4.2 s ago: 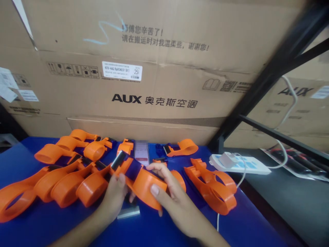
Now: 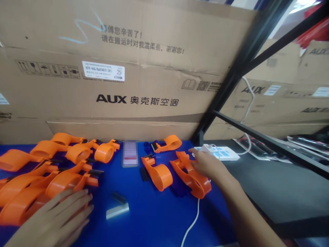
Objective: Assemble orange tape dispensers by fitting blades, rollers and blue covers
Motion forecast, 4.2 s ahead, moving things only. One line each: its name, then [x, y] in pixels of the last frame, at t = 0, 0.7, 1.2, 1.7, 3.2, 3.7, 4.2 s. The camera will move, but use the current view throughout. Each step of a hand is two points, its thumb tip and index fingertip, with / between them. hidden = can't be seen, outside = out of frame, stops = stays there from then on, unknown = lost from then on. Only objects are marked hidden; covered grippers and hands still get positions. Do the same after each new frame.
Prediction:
orange tape dispenser with blue cover: [78, 190] [68, 200] stops
orange tape dispenser body: [191, 169] [144, 160] [110, 167] [107, 180] [125, 175] [110, 176] [109, 180]
left hand: [80, 217]/[96, 208] [136, 165]/[140, 151] [113, 164]/[117, 157] [126, 170]/[127, 160] [123, 172]/[123, 156] [106, 156]/[119, 165] [110, 156]/[117, 169]
right hand: [194, 160]/[189, 150] [150, 161]/[146, 155] [130, 169]/[126, 154] [120, 215]/[118, 189] unknown

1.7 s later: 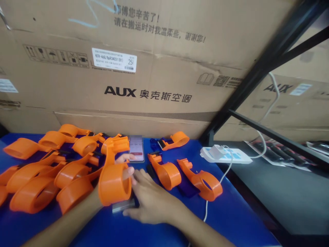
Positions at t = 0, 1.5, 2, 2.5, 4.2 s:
orange tape dispenser body: [115, 176] [133, 172] [117, 171] [117, 175] hidden
left hand: [134, 167]/[135, 156] [131, 168]/[131, 152] [113, 151]/[127, 161] [117, 151]/[125, 165] unknown

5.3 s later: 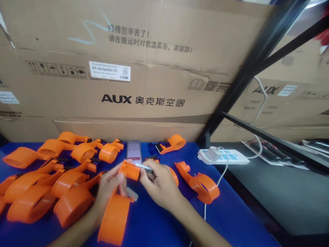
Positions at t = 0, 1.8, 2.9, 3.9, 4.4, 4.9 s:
orange tape dispenser body: [116, 207] hidden [127, 208] stops
thin metal blade: [143, 167] hidden [132, 161] hidden hidden hidden
right hand: [143, 169]/[144, 176] [136, 187]/[130, 183] [140, 176]/[131, 166] [159, 152]/[150, 149] [143, 156]/[145, 150] [145, 156]/[144, 156]

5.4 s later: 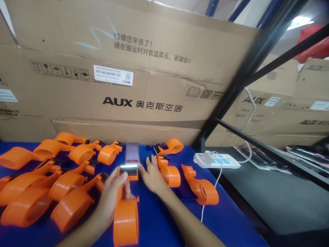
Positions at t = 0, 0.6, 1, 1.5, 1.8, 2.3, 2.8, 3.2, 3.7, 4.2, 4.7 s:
orange tape dispenser body: [126, 213] [126, 213] [126, 213] [127, 214] [127, 214] [127, 214] [126, 210] [126, 207] [126, 208] [128, 207] [128, 205]
shiny dark roller: [129, 170] [129, 171] [129, 171] [130, 173] [131, 174] [130, 173] [126, 168] [126, 166] [126, 167] [128, 167] [123, 167]
blue plastic cover: hidden hidden hidden hidden hidden hidden [151, 166] [148, 164] [146, 164] [143, 165] [136, 165]
right hand: [139, 163]/[147, 156] [139, 166]/[149, 158] [140, 167]/[149, 156] [140, 167]/[150, 156] [143, 164]/[152, 152] [139, 168]/[148, 157] [147, 160]/[144, 153] [150, 158]/[147, 168] [143, 162]/[138, 162] [146, 158]/[139, 161] [140, 167]/[135, 158]

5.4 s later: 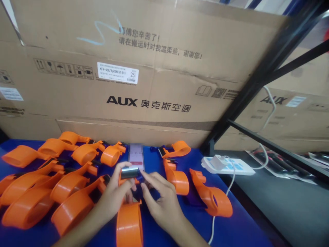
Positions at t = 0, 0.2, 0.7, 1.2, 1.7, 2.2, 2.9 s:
orange tape dispenser body: [129, 216] [129, 217] [129, 218] [129, 224] [129, 225] [128, 226] [129, 231]
shiny dark roller: [130, 172] [133, 175] [131, 174] [135, 178] hidden hidden hidden
blue plastic cover: [140, 178] [143, 181] [140, 179] [145, 183] [143, 187] [140, 184] [142, 191]
left hand: [134, 176]/[131, 167] [136, 178]/[134, 169] [136, 177]/[134, 169] [136, 192]/[136, 166] [143, 192]/[146, 174] [143, 183]/[146, 173] [147, 190]/[147, 177]
right hand: [145, 183]/[138, 169] [145, 185]/[142, 177] [145, 187]/[140, 179] [148, 179]/[147, 172] [148, 179]/[145, 173] [144, 179]/[145, 177] [145, 177]/[147, 176]

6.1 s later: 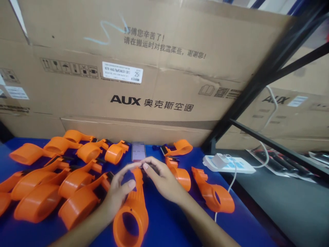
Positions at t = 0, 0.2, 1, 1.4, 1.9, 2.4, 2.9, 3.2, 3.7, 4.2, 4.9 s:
orange tape dispenser body: hidden [140, 210] [145, 202] [144, 196] [144, 192] [145, 183] [141, 170] [140, 170] [140, 169] [145, 180] [141, 187]
blue plastic cover: [143, 167] [147, 162] [144, 174] [146, 171] [145, 169] [146, 169] [145, 180] [145, 179] [144, 179] [148, 171] [136, 170]
right hand: [144, 164]/[139, 165] [154, 160]/[149, 158] [148, 185]/[141, 167] [152, 177]/[145, 165] [151, 175]/[144, 164] [150, 176]/[146, 160] [147, 192]/[145, 169] [150, 190]/[146, 169] [149, 193]/[146, 168] [153, 182]/[152, 158] [141, 198]/[140, 167]

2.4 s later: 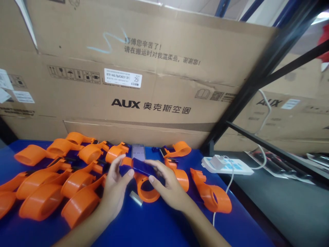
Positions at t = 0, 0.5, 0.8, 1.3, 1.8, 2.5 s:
orange tape dispenser body: [144, 183] [140, 169] [140, 169] [139, 169] [144, 179] [140, 185]
blue plastic cover: [145, 169] [144, 179] [144, 179] [143, 178] [147, 170] [135, 170]
left hand: [132, 168]/[124, 156] [131, 170]/[125, 158] [132, 170]/[124, 161] [131, 168]/[123, 161] [117, 163]/[127, 154] unknown
right hand: [149, 176]/[145, 161] [147, 190]/[145, 168] [149, 189]/[145, 169] [148, 191]/[145, 167] [152, 180]/[151, 158] [140, 196]/[140, 166]

